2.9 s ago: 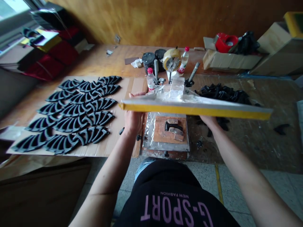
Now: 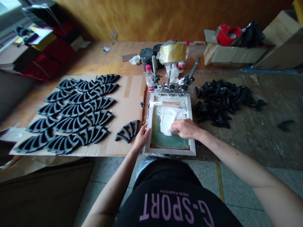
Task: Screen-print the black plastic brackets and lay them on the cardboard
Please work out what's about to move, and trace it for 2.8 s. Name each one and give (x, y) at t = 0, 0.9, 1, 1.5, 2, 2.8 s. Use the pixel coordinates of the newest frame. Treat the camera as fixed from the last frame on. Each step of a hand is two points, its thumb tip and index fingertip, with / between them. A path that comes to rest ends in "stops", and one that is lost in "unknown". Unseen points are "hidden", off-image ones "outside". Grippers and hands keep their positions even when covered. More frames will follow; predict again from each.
screen-printing frame with yellow tape: (170, 124) (189, 94) (198, 82) (186, 85) stops
ink-covered squeegee: (168, 122) (177, 78) stops
fan-shaped bunch of black brackets: (128, 131) (128, 131) (128, 131) (124, 131) (123, 131) (118, 118)
black plastic bracket: hidden hidden (171, 125) (124, 138) hidden hidden
left hand: (150, 129)/(149, 125) (128, 90)/(142, 91) (130, 88)/(144, 88) (127, 137)/(133, 143) (120, 137)/(128, 146) (119, 126)/(125, 132)

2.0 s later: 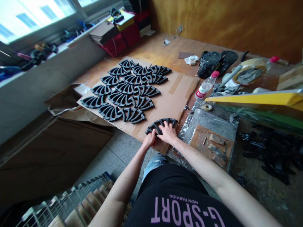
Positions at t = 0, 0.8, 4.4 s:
fan-shaped bunch of black brackets: (161, 125) (160, 107) (211, 81)
left hand: (155, 129)/(158, 140) (158, 119)/(160, 126) (166, 127)/(165, 127)
right hand: (157, 135)/(159, 128) (160, 120)/(162, 117) unknown

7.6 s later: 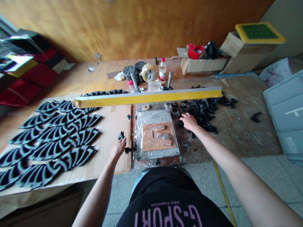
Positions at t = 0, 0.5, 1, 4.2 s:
screen-printing frame with yellow tape: (151, 98) (151, 98) (156, 133) (156, 133)
black plastic bracket: (181, 121) (156, 133) hidden (117, 139)
right hand: (185, 121)/(180, 121) (162, 134)/(157, 132) (175, 115)/(173, 110) (177, 119)/(174, 116)

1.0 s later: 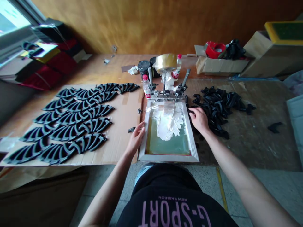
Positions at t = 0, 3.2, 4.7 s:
screen-printing frame with yellow tape: (168, 129) (168, 129) (177, 106)
black plastic bracket: (191, 112) hidden (168, 130)
left hand: (144, 128)/(145, 124) (140, 127)/(144, 125) (126, 99)/(138, 99)
right hand: (188, 114)/(186, 109) (188, 119)/(186, 116) unknown

